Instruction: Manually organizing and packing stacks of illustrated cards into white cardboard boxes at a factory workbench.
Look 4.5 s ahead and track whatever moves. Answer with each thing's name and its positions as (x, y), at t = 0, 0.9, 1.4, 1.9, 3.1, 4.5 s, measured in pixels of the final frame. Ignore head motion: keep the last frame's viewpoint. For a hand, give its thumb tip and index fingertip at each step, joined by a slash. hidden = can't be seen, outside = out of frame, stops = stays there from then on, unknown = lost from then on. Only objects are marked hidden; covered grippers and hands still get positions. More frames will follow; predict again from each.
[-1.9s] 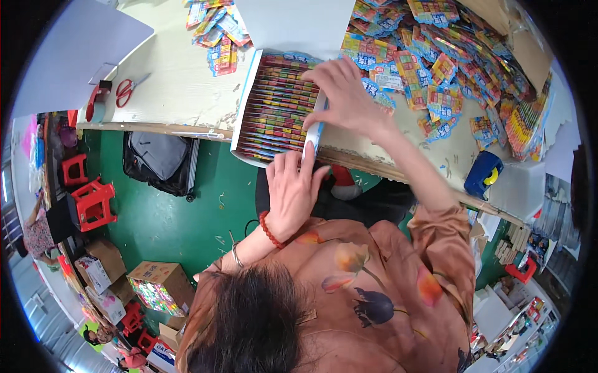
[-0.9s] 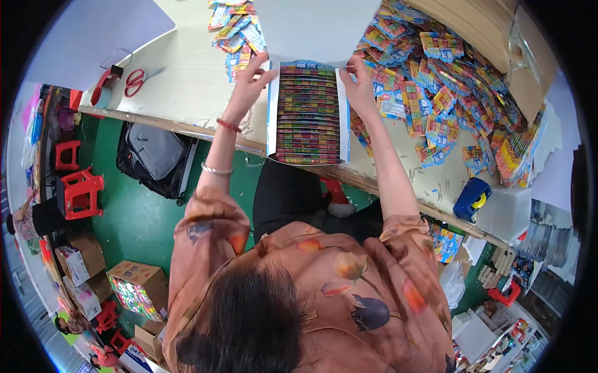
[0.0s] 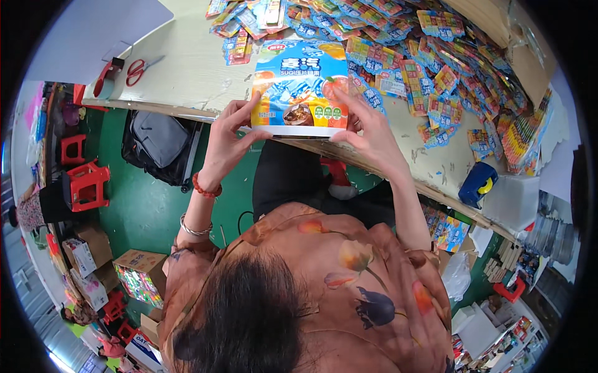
printed blue box filled with candy cards: (300, 89) (304, 87) (307, 86) (308, 87) (306, 84) (320, 87)
left hand: (272, 137)/(264, 94) (269, 138)/(267, 124) (275, 141)/(285, 121) (267, 138)/(282, 110) (284, 132)/(291, 118) (301, 136)/(316, 120)
right hand: (336, 134)/(336, 90) (340, 138)/(333, 127) (334, 149)/(335, 133) (327, 143)/(319, 133) (484, 205)/(480, 206) (327, 138)/(321, 144)

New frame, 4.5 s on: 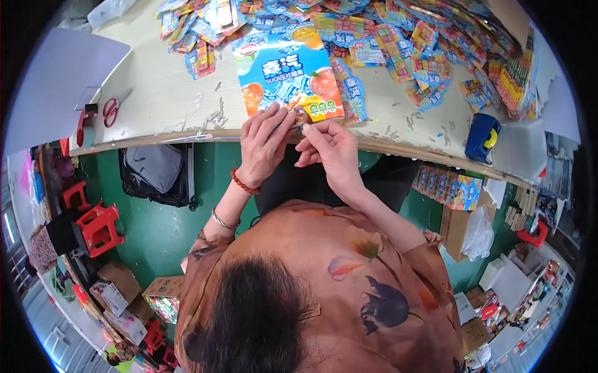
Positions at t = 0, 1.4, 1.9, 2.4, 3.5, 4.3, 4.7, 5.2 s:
printed blue box filled with candy cards: (288, 76) (289, 78) (453, 203) (477, 196) (488, 198) stops
empty white cardboard box with lid: hidden hidden hidden hidden hidden hidden (471, 23) (269, 76)
left hand: (285, 131)/(295, 111) (246, 114)/(235, 97) (413, 234)/(444, 219) (395, 204)/(409, 198) unknown
right hand: (311, 127)/(307, 135) (310, 83)/(306, 80) (445, 241)/(449, 221) (470, 208)/(472, 208) (490, 145)/(495, 139) (541, 77)/(554, 99) (420, 101)/(447, 79) (311, 92)/(309, 77)

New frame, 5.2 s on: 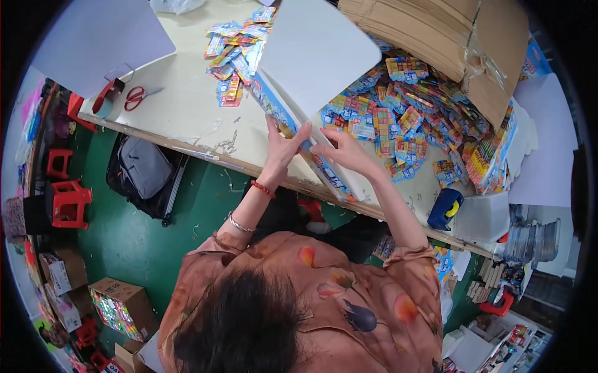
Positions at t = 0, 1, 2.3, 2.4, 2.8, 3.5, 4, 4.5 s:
left hand: (308, 126)/(281, 114) (298, 146)/(275, 137) (434, 258)/(422, 255) (450, 313)/(456, 335) (457, 354)/(451, 355) (428, 253)/(433, 259) (394, 215)/(397, 215) (371, 183)/(376, 182)
right hand: (314, 149)/(315, 138) (305, 121)/(286, 117) (440, 239)/(448, 228) (442, 233)/(450, 225) (464, 189)/(471, 184) (488, 230)/(487, 230) (502, 225)/(501, 227) (507, 222)/(508, 223)

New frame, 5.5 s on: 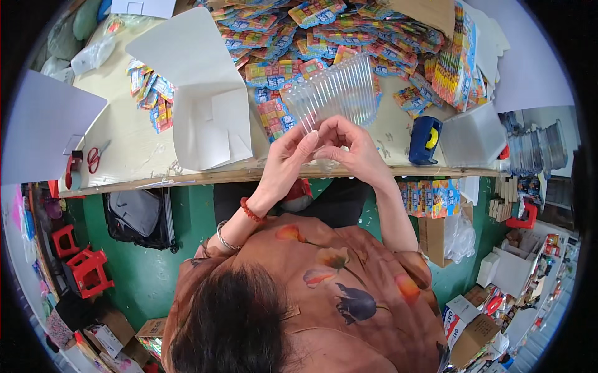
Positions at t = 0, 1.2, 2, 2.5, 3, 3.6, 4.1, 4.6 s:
empty white cardboard box with lid: (212, 124) (212, 124) (212, 124) (218, 121) (189, 124) (180, 123) stops
clear ribbed plastic tray: (332, 96) (297, 119) (226, 106) (205, 114) (191, 130) stops
left hand: (310, 134)/(315, 114) (249, 146)/(260, 135) (192, 157)/(203, 139) (186, 155)/(160, 138) (176, 167)/(153, 154) (160, 157)/(137, 145) (261, 93)/(264, 79) (272, 115)/(275, 101)
right hand: (317, 152)/(322, 137) (488, 147)/(491, 133) (272, 84)/(275, 62) (243, 122)/(236, 120) (221, 144)/(212, 144) (276, 12)/(280, 15) outside/(272, 5) outside

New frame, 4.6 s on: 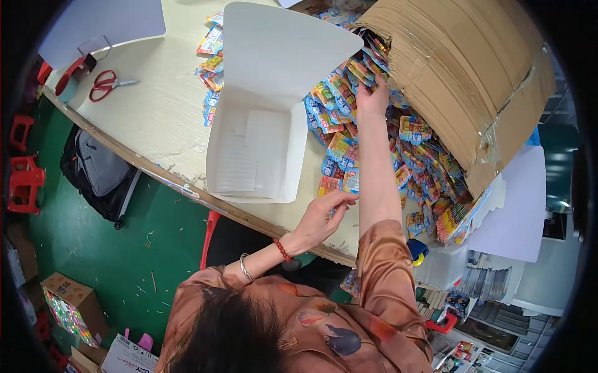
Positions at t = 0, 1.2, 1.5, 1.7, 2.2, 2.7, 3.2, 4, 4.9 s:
bunch of colorful candy cards: hidden hidden (362, 75) (370, 97) (364, 125) (333, 155) (338, 164) (341, 171) (351, 177)
left hand: (343, 204)/(354, 195) (328, 205)/(337, 197) (328, 200)/(333, 188) (331, 175)/(322, 151) (363, 122)/(321, 101) (343, 159)/(319, 145) (343, 167)/(327, 155) (354, 185)/(342, 169) (346, 168)/(354, 166)
right hand: (381, 73)/(380, 70) (380, 69)/(379, 84) (382, 82)/(380, 85) (383, 103)/(377, 98) (375, 140)/(379, 130) (352, 186)/(352, 176) (370, 193)/(369, 187) (370, 194)/(368, 186) (363, 206)/(358, 195)

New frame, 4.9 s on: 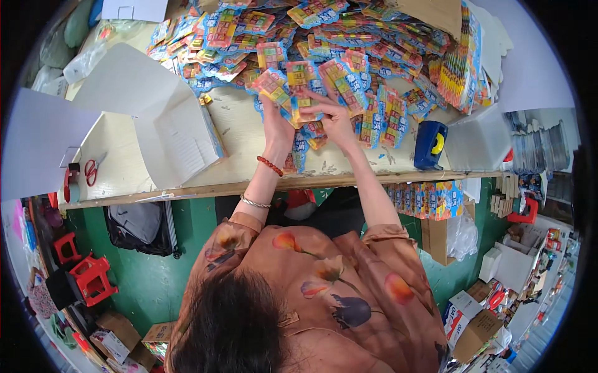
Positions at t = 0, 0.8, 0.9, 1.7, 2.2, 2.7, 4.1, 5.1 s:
bunch of colorful candy cards: (285, 96) (286, 96) (282, 96) (274, 100) (274, 99) (277, 98) (254, 130) (338, 125)
left hand: (270, 93)/(285, 84) (305, 103)/(281, 95) (303, 102)/(279, 94) (294, 106)/(273, 98) (290, 104)/(270, 97) (289, 105)/(271, 99) (247, 138)/(246, 128) (322, 145)/(313, 120)
right hand: (324, 115)/(302, 108) (370, 93)/(377, 93) (373, 92)/(378, 93) (334, 101)/(343, 95) (325, 93)/(332, 85) (304, 97)/(314, 86) (340, 101)/(338, 98) (351, 141)/(361, 104)

